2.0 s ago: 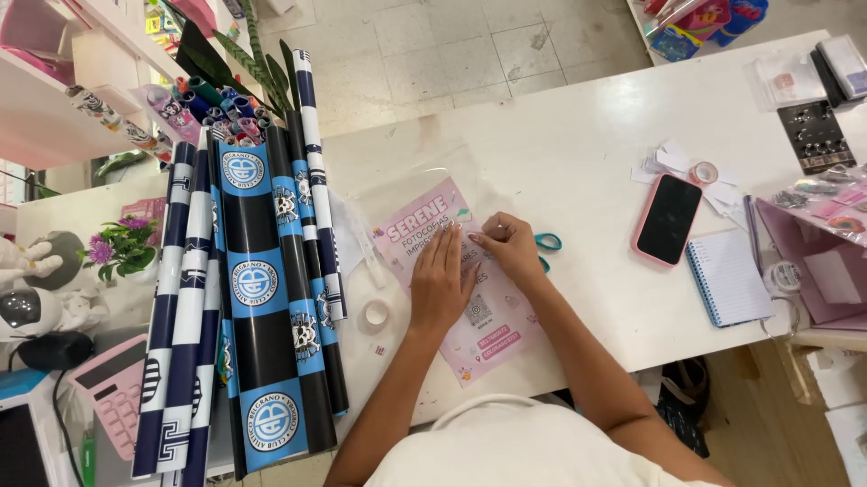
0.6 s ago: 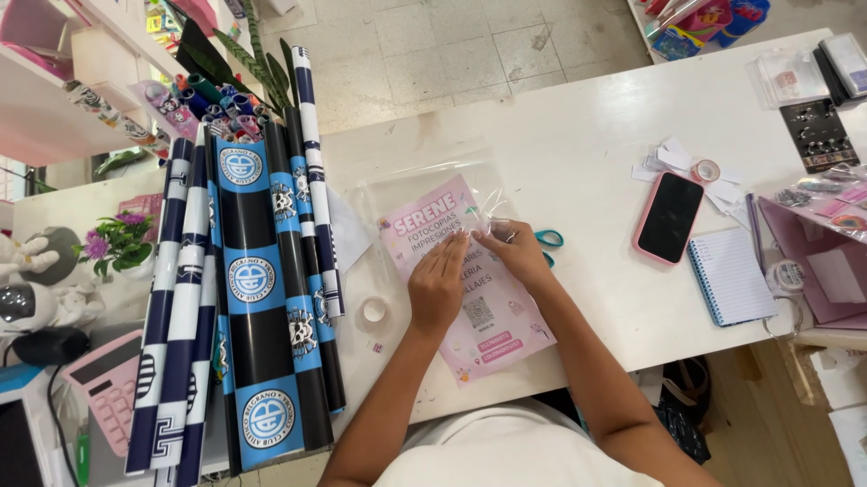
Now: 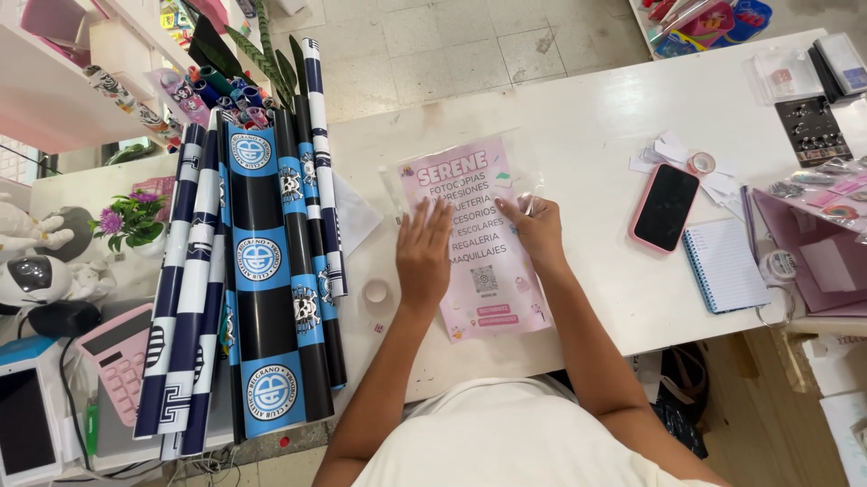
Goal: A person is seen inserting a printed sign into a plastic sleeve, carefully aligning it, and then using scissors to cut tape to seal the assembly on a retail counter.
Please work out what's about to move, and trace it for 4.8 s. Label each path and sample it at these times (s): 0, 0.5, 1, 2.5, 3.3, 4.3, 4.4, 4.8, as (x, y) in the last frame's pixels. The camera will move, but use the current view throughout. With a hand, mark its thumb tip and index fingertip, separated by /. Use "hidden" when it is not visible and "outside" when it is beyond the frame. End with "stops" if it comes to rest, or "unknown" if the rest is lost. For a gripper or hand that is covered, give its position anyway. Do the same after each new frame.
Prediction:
pink printed sign in clear plastic sleeve: (470, 241) (476, 252) (492, 245) (491, 255) (475, 245) (480, 237) (471, 239) (473, 229)
left hand: (448, 229)/(453, 206) (443, 239)/(446, 214) (462, 253)/(468, 230) (467, 251)/(472, 233) (485, 251)/(494, 221) (506, 241)/(515, 213) (490, 231)/(494, 200) (492, 229)/(496, 198)
right hand: (496, 204)/(507, 219) (482, 241)/(491, 230) (507, 239)/(515, 217) (519, 253)/(516, 251) (509, 251)/(508, 241) (522, 242)/(520, 240) (535, 247)/(527, 226) (528, 251)/(537, 243)

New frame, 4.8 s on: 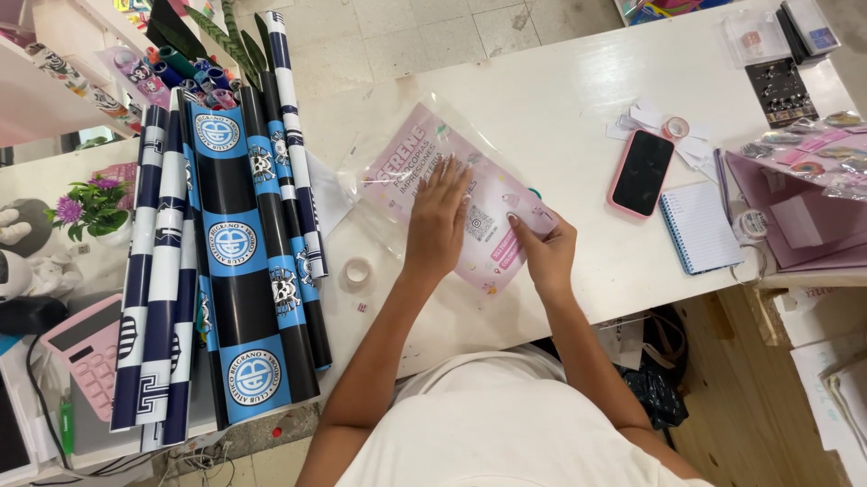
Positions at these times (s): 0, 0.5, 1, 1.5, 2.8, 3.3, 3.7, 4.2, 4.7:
pink printed sign in clear plastic sleeve: (450, 200) (439, 192) (423, 205) (422, 198) (406, 208) (450, 170) (461, 170) (457, 180) (455, 181)
left hand: (468, 197)/(471, 166) (485, 210)/(495, 173) (487, 211)/(498, 176) (504, 222)/(520, 191) (498, 219)/(513, 182) (515, 233)/(508, 181) (425, 212)/(387, 205) (433, 243)/(402, 229) (432, 224)/(440, 252)
right hand: (506, 221)/(516, 212) (506, 207)/(515, 210) (490, 212)/(491, 216) (505, 230)/(499, 236) (498, 222)/(504, 217) (493, 212)/(502, 205) (488, 207)/(498, 202) (479, 207)/(496, 205) (480, 215)/(498, 211)

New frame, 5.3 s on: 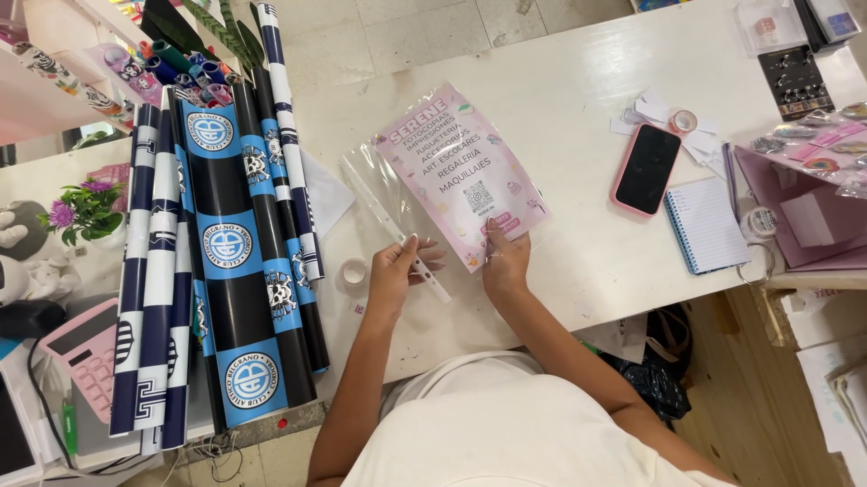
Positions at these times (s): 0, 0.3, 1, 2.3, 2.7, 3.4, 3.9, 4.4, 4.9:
pink printed sign in clear plastic sleeve: (452, 183) (448, 185) (432, 188) (472, 236) (460, 224) (467, 238) (445, 171) (441, 206) (446, 212)
left hand: (415, 234)/(433, 242) (411, 238)/(429, 248) (403, 242)/(419, 250) (390, 208)/(378, 195) (357, 197)/(361, 198) (367, 218)/(370, 215) (339, 181)/(346, 173) (369, 254)/(370, 252) (392, 276)/(394, 275)
right hand: (482, 216)/(500, 213) (485, 214)/(502, 210) (545, 207)/(546, 209) (550, 174)/(556, 167) (552, 165)/(557, 166) (582, 187)/(569, 187) (557, 155)/(551, 132) (531, 211)/(530, 201) (537, 228)/(531, 223)

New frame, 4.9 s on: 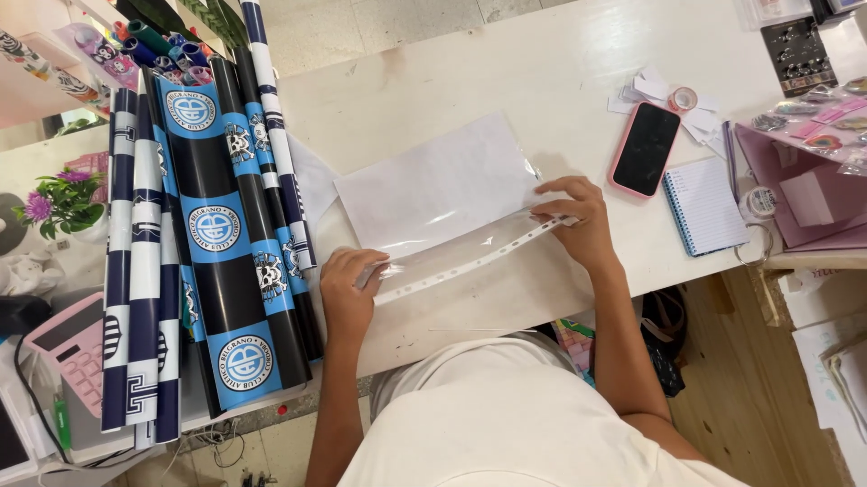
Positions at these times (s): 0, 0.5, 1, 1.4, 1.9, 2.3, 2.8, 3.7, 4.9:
pink printed sign in clear plastic sleeve: (442, 196) (440, 191) (435, 190) (439, 192) (455, 215) (450, 278) (348, 295) (424, 234) (454, 262)
left hand: (387, 263)/(389, 262) (375, 263)/(382, 256) (363, 249)/(364, 248) (395, 249)/(402, 247) (364, 214)/(359, 217) (393, 171)/(396, 170) (437, 160)/(433, 164) (395, 131)/(391, 141) (417, 153)/(415, 153)
right hand: (535, 210)/(529, 206) (532, 221)/(526, 216) (525, 224)/(521, 218) (484, 244)/(485, 218) (536, 191)/(537, 192) (551, 219)/(575, 124) (440, 234)/(450, 171) (464, 167)/(456, 164) (485, 159)/(506, 177)

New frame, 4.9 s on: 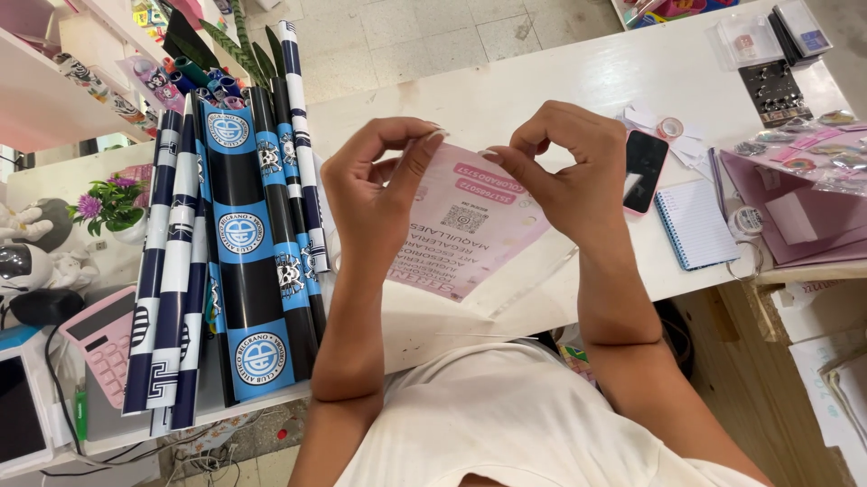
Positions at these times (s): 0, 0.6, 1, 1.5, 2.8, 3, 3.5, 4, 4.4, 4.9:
pink printed sign in clear plastic sleeve: (463, 227) (468, 258) (469, 246) (468, 215) (470, 201) (462, 178) (467, 237) (480, 233) (476, 229) (475, 227)
left hand: (436, 130)/(434, 132) (439, 140)/(435, 144) (434, 126)/(431, 118) (410, 123)/(391, 115) (431, 127)/(424, 126) (387, 117)/(384, 118) (390, 238)/(392, 248) (424, 303)/(430, 300) (414, 284)/(419, 285) (414, 283)/(409, 285)
right hand: (491, 142)/(509, 157) (495, 137)/(504, 167) (499, 140)/(507, 156) (519, 122)/(573, 79) (528, 225)/(528, 203) (542, 204)/(543, 191) (563, 232)/(557, 242) (554, 256)/(546, 258) (558, 258)/(553, 258) (563, 252)/(563, 251)

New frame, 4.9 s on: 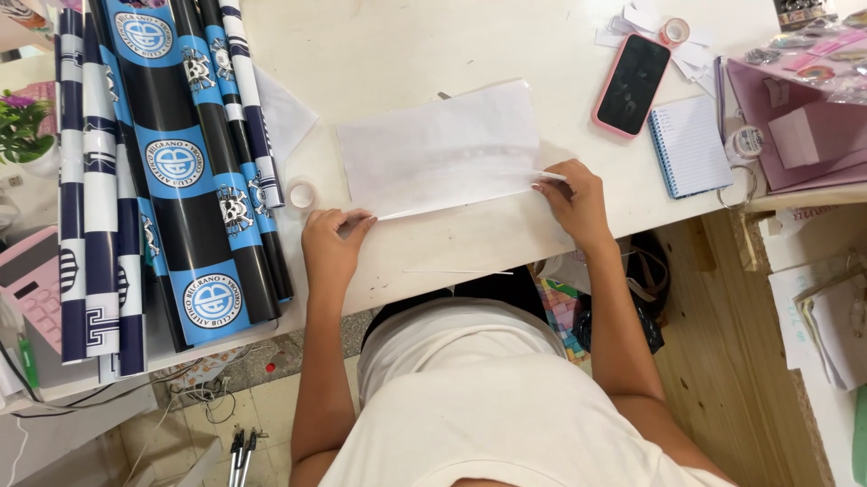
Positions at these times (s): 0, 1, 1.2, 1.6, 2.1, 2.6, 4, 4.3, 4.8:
left hand: (372, 218)/(367, 220) (359, 214)/(355, 217) (352, 216)/(348, 220) (398, 207)/(394, 184) (474, 234)/(473, 189) (473, 235)/(478, 190) (400, 195)/(398, 159) (399, 195)/(397, 159) (444, 202)/(427, 157)
right hand: (538, 179)/(538, 178) (532, 167)/(543, 167) (528, 172)/(539, 172) (528, 171)/(537, 174) (531, 170)/(539, 173) (485, 201)/(478, 178) (454, 198)/(492, 140) (406, 225)/(399, 175) (450, 193)/(441, 155)

